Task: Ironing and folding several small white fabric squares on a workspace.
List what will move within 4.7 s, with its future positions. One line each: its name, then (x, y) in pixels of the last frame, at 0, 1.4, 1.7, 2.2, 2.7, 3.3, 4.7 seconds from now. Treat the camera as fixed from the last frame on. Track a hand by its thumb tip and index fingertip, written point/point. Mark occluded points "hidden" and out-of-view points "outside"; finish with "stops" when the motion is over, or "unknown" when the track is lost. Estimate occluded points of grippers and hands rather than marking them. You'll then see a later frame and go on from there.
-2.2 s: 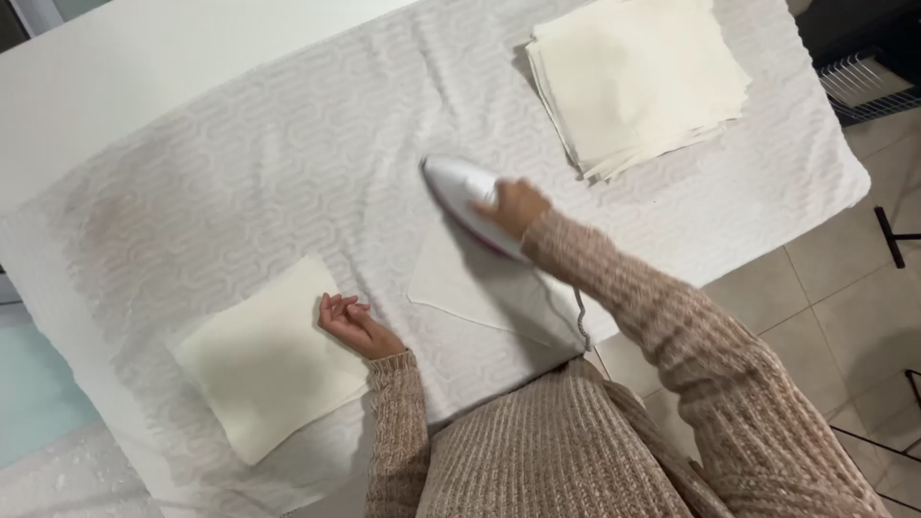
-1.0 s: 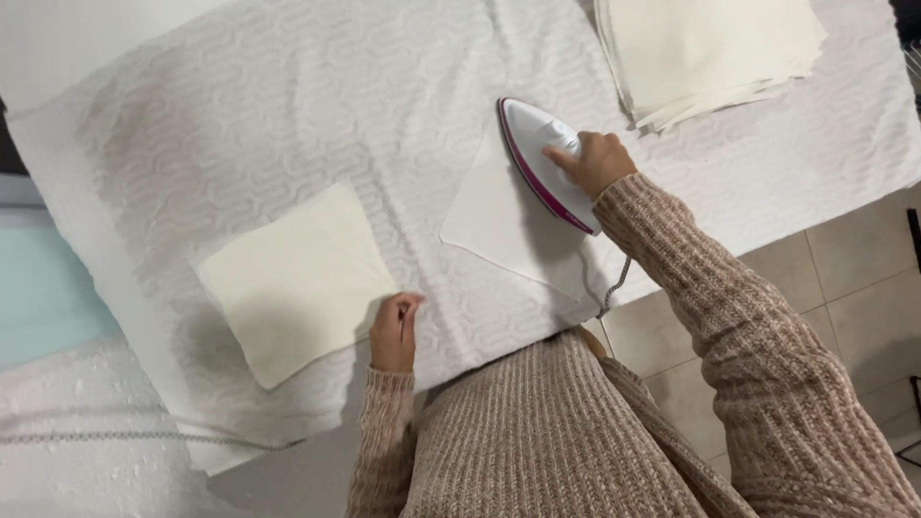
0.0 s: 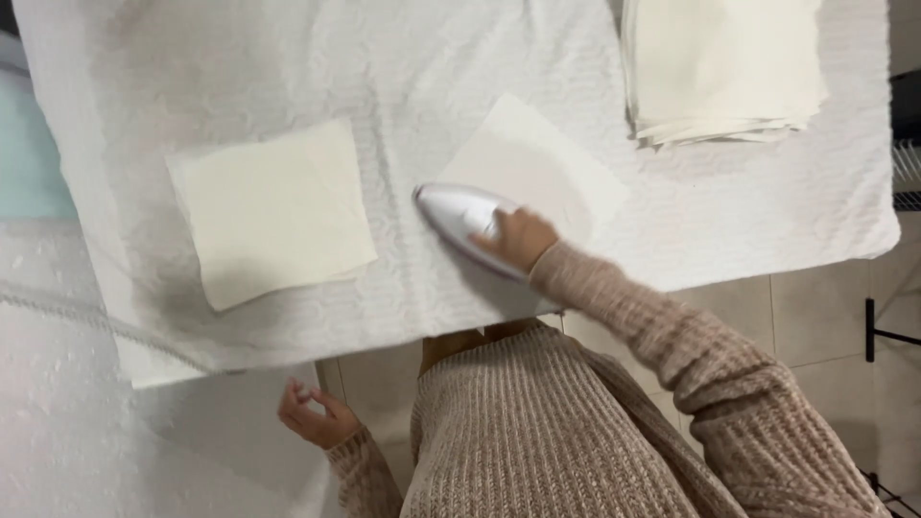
white and magenta iron: (485, 230) (569, 245) (577, 215) (578, 160) (589, 143) (604, 183) (531, 219)
left hand: (309, 391)/(292, 379) (447, 202)/(432, 199) (454, 193)/(432, 187) (507, 142)/(523, 107) (522, 147)/(527, 111) (522, 147)/(527, 109) (484, 117)/(473, 69)
right hand: (473, 233)/(496, 226) (554, 261)/(577, 252) (565, 222)/(592, 218) (561, 159)/(579, 178) (568, 144)/(581, 178) (587, 178)/(597, 211) (491, 223)/(513, 236)

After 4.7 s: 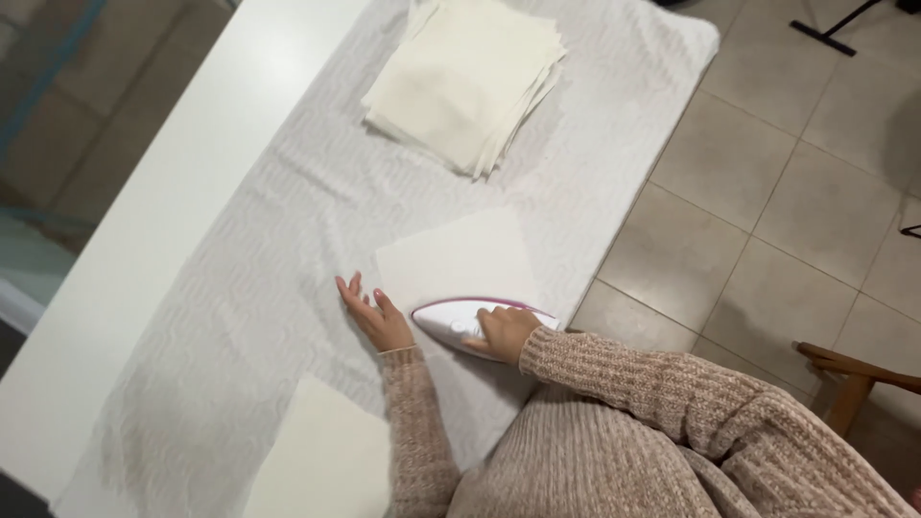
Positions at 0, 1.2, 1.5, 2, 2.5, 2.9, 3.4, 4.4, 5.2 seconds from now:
white and magenta iron: (481, 327) (627, 194) stops
small white fabric square: (456, 276) (446, 341) (436, 312) (452, 290) (463, 290) stops
left hand: (379, 291)/(338, 279) (358, 361)/(358, 344) (392, 248)/(399, 229) (556, 311)/(532, 294) (498, 366)/(494, 363) (500, 383)/(499, 382) (499, 383)/(496, 381) (493, 387)/(486, 380) (528, 393)/(520, 374)
right hand: (464, 344)/(489, 325) (527, 319)/(520, 320) (525, 322)/(516, 315) (543, 285)/(537, 277) (552, 274)/(538, 269) (550, 270)/(544, 271) (557, 272)/(544, 271) (509, 372)/(505, 363) (512, 369)/(508, 361)

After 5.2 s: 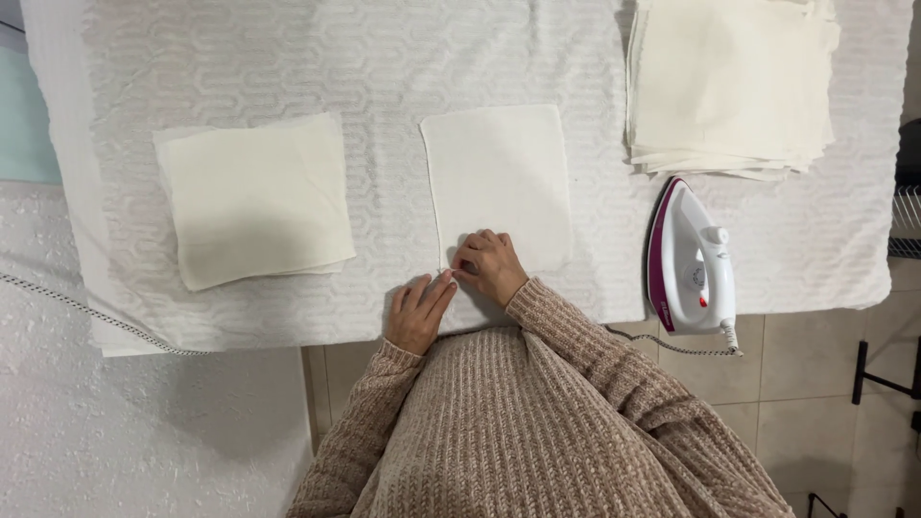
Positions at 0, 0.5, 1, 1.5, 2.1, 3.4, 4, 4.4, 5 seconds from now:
white and magenta iron: (691, 258) (691, 258) (691, 258) (691, 258) (691, 258) (620, 273) (582, 268) (550, 266) (540, 267)
left hand: (443, 298)/(455, 281) (460, 297)/(465, 270) (466, 295)/(466, 263) (463, 292)/(462, 261) (465, 291)/(455, 258) (523, 300)/(523, 267) (482, 299)/(477, 272) (456, 284)/(459, 256) (445, 270)/(436, 270)
right hand: (453, 273)/(458, 266) (486, 271)/(491, 262) (545, 261)/(551, 255) (559, 254)/(565, 251) (549, 257)/(558, 250) (612, 289)/(625, 262) (568, 290)/(586, 268) (534, 291)/(551, 266) (528, 295)/(544, 269)

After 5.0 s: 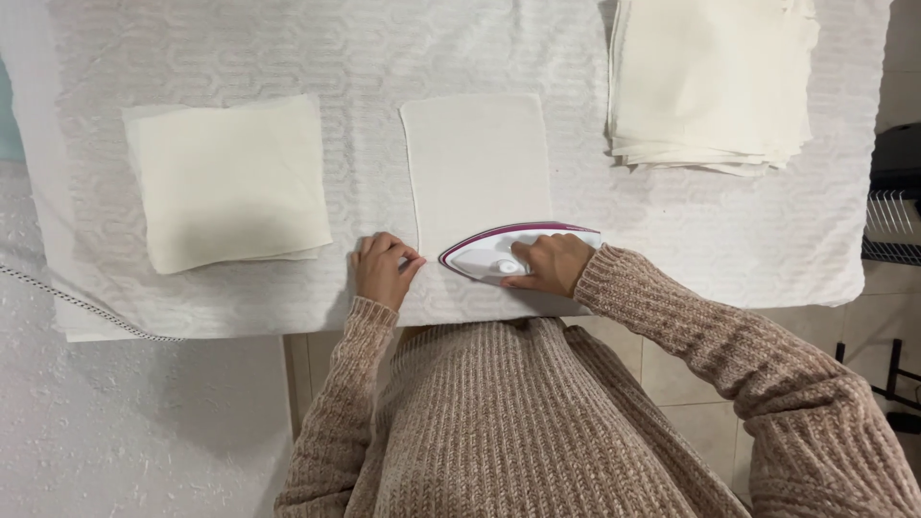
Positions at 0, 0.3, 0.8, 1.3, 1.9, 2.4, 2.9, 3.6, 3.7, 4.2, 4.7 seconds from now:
white and magenta iron: (518, 256) (514, 258) (492, 265) (551, 268) (582, 265) (488, 258) (466, 239) (458, 224) stops
small white fabric square: (478, 176) (483, 177) (491, 143) stops
left hand: (422, 262)/(413, 261) (424, 261)/(413, 260) (385, 264)/(387, 250) (464, 299)/(458, 269) (421, 300)/(410, 271) (387, 275)/(357, 246) (368, 261)/(360, 232) (362, 256)/(374, 238) stops
right hand: (505, 286)/(522, 260) (503, 290)/(519, 263) (478, 295)/(492, 267) (538, 289)/(554, 264) (570, 280)/(587, 264) (474, 282)/(491, 255) (451, 248)/(475, 233) (461, 246)/(477, 209) (495, 256)/(483, 209) (494, 243)/(485, 211) (454, 227)/(479, 213)

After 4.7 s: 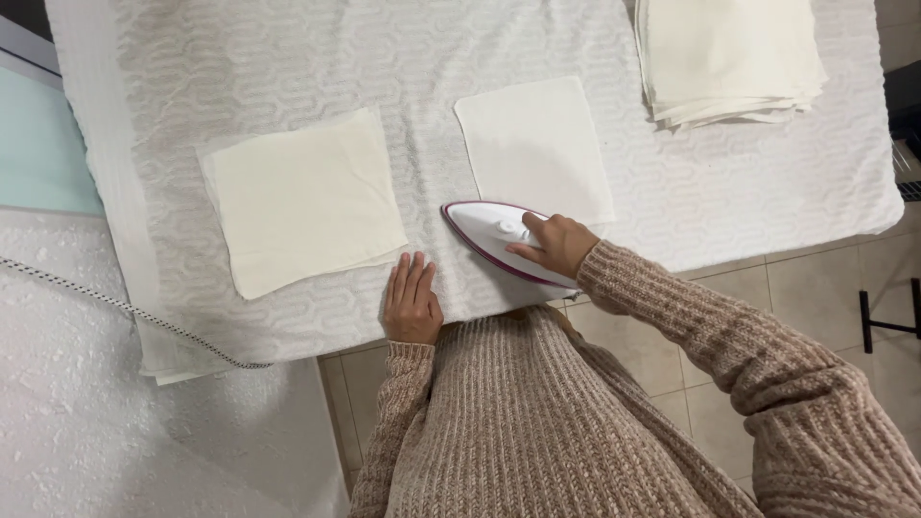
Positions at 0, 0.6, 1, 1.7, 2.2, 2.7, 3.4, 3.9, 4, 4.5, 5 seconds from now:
white and magenta iron: (515, 242) (584, 247) (654, 241) (735, 229) stops
small white fabric square: (535, 157) (535, 157) (535, 157) (495, 182) (527, 182) (491, 213) (519, 220) (532, 227) (531, 229) (532, 232) (542, 220)
left hand: (420, 284)/(430, 264) (510, 283)/(513, 252) (510, 272)/(509, 246) (513, 123)/(509, 103) (485, 142)/(477, 133) (448, 124)/(449, 125) (552, 162)/(562, 150) (551, 153)/(559, 151) (551, 151)/(556, 151) (545, 150)/(547, 154) (557, 254)/(591, 229)
right hand: (508, 247)/(529, 230) (575, 250)/(599, 245) (644, 240)/(666, 243) (613, 153)/(625, 123) (572, 158)/(572, 152) (521, 254)/(521, 253) (568, 252)/(577, 250) (576, 263)/(585, 261) (577, 264)/(583, 263) stops

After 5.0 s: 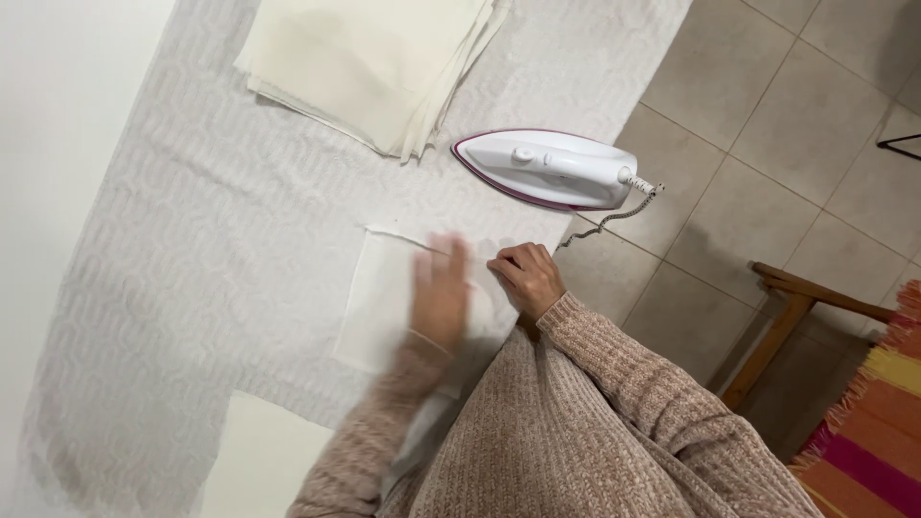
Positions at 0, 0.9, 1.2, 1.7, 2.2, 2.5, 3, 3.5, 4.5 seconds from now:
white and magenta iron: (545, 168) (543, 175) (566, 233) (568, 285) (517, 273) (502, 271) (469, 259) (428, 248) (518, 275)
left hand: (463, 283)/(462, 242) (501, 299)/(494, 258) (498, 297)/(492, 256) (495, 295)/(479, 254) (396, 253)/(385, 221) (375, 235)/(375, 230) (362, 226)/(366, 224) (308, 250)/(295, 214) (380, 262)/(356, 232)
right hand: (493, 263)/(493, 263) (547, 182)/(562, 149) (567, 251)/(586, 220) (563, 307)/(580, 287) (514, 291)/(532, 270) (501, 288)/(521, 267) (466, 276)/(490, 254) (418, 258)/(450, 239) (514, 282)/(540, 266)

